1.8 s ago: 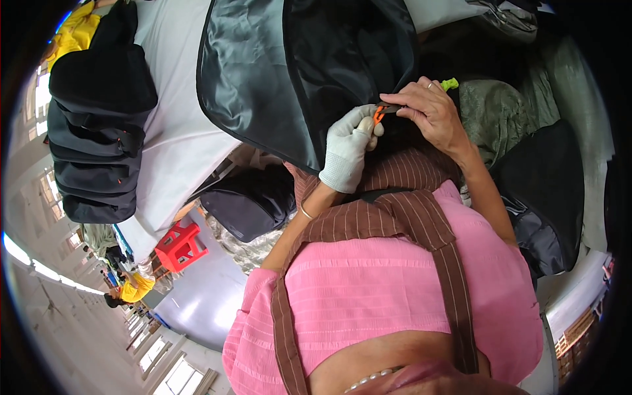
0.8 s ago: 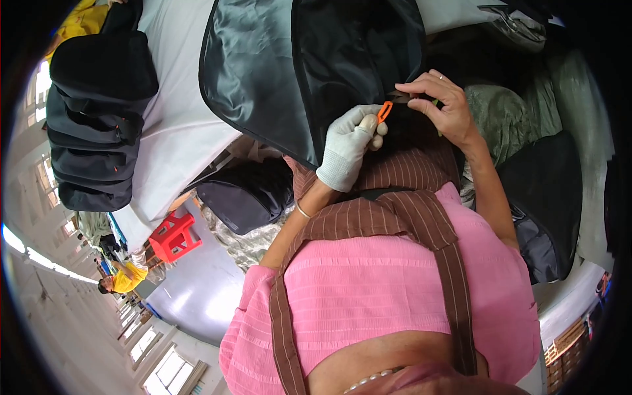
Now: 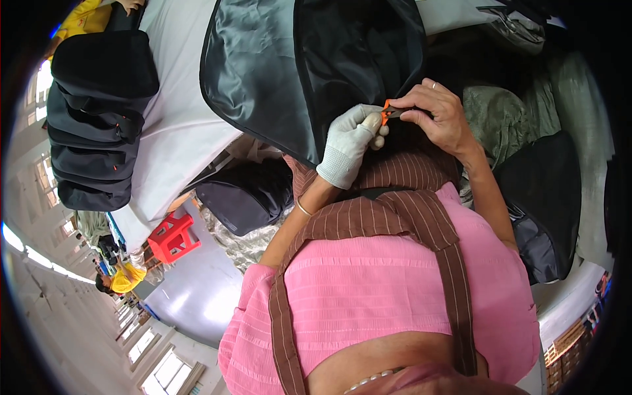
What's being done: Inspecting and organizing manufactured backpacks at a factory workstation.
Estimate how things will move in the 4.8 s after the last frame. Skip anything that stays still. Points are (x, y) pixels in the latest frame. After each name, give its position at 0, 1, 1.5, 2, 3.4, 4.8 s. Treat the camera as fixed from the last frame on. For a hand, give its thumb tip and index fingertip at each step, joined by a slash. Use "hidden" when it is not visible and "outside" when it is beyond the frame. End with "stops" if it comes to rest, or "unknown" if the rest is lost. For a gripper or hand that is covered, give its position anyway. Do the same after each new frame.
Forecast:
black backpack with shiny lining: (316, 77) (313, 61) (309, 54) (309, 50) (311, 53) (311, 59)
thread snips with neon green ribbon: (399, 112) (389, 53) (400, 37) (391, 142) (421, 116) (397, 88)
left hand: (375, 112)/(386, 114) (386, 95)/(389, 86) (361, 79)/(366, 70) (366, 72)/(373, 62) (380, 88)/(391, 79) (386, 106)/(396, 102)
right hand: (401, 115)/(396, 103) (375, 54)/(381, 35) (380, 53)/(376, 29) (376, 152)/(368, 151) (396, 115)/(405, 92) (379, 90)/(379, 80)

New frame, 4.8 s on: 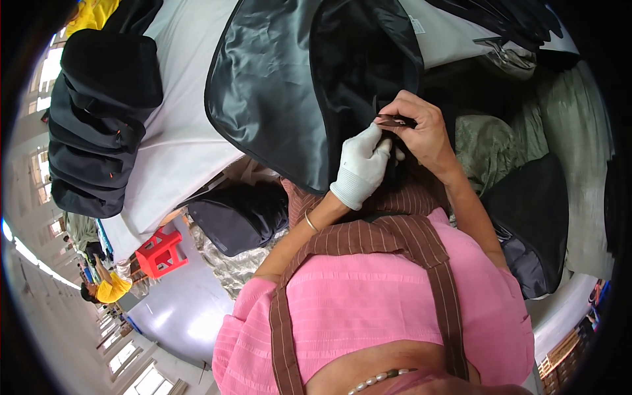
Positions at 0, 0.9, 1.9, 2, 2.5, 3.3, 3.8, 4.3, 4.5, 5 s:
black backpack with shiny lining: (318, 89) (317, 92) (318, 87) (318, 88) (322, 86) (321, 84) (320, 88) (324, 86) (327, 81) (427, 54)
thread snips with neon green ribbon: (397, 121) (398, 116) (436, 129) (442, 133) (443, 143) (451, 130) (467, 106) (454, 82) (424, 61) (503, 66)
left hand: (385, 137)/(394, 134) (383, 139)/(394, 124) (369, 105)/(393, 100) (370, 104)/(393, 98) (389, 104)/(387, 82) (398, 123)/(381, 84) (383, 136)/(398, 137) (409, 160)/(406, 130) (333, 104)/(315, 70) (392, 118)/(402, 106)
right hand: (380, 123)/(381, 113) (394, 120)/(397, 107) (421, 140)/(408, 119) (426, 142)/(413, 121) (419, 138)/(422, 117) (435, 135)/(425, 123) (447, 104)/(439, 102) (435, 75)/(434, 64) (404, 59)/(418, 47) (495, 56)/(497, 42)

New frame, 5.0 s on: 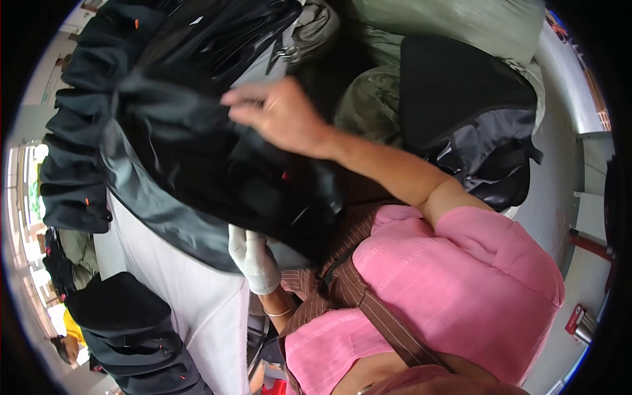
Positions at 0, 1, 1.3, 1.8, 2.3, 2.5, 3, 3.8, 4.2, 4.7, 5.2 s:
black backpack with shiny lining: (217, 173) (456, 99) stops
thread snips with neon green ribbon: (251, 102) (545, 77) outside (217, 4) outside (164, 38) (267, 181) (288, 185) (292, 187) (298, 149) (305, 164)
black backpack with shiny lining and white label: (222, 30) (222, 30) (222, 30) (222, 30) (200, 27) (172, 102) (224, 191) stops
left hand: (252, 221)/(254, 203) (313, 182)/(314, 164) (288, 192)/(288, 177) (237, 226)/(237, 216) (237, 225)/(236, 215) (215, 244)/(217, 227) (236, 262)/(225, 255) (253, 249)/(236, 246) (254, 249)/(235, 246) (247, 244)/(238, 239) (301, 199)/(285, 201)
right hand: (237, 110)/(230, 98) (537, 69)/(539, 63) outside/(311, 0) (205, 14)/(210, 14) (195, 8)/(184, 10) (166, 54)/(158, 61) (266, 186)/(262, 190) (285, 191)/(283, 193) (287, 193)/(285, 195) (291, 162)/(285, 166) (303, 177)/(299, 181)

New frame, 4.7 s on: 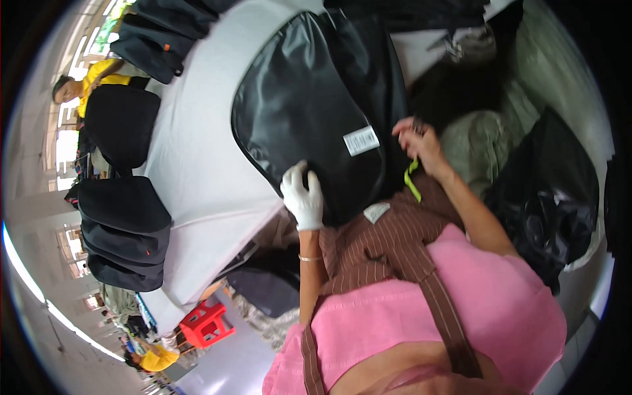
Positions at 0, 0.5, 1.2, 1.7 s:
thread snips with neon green ribbon: (417, 128) (411, 145) (409, 138) (415, 124)
left hand: (314, 174)/(307, 163) (387, 170)/(372, 162) (381, 167)/(364, 135) (318, 145)/(285, 113)
right hand: (403, 134)/(396, 133) (402, 153)/(396, 154) (402, 147)/(394, 147) (405, 130)/(397, 132)

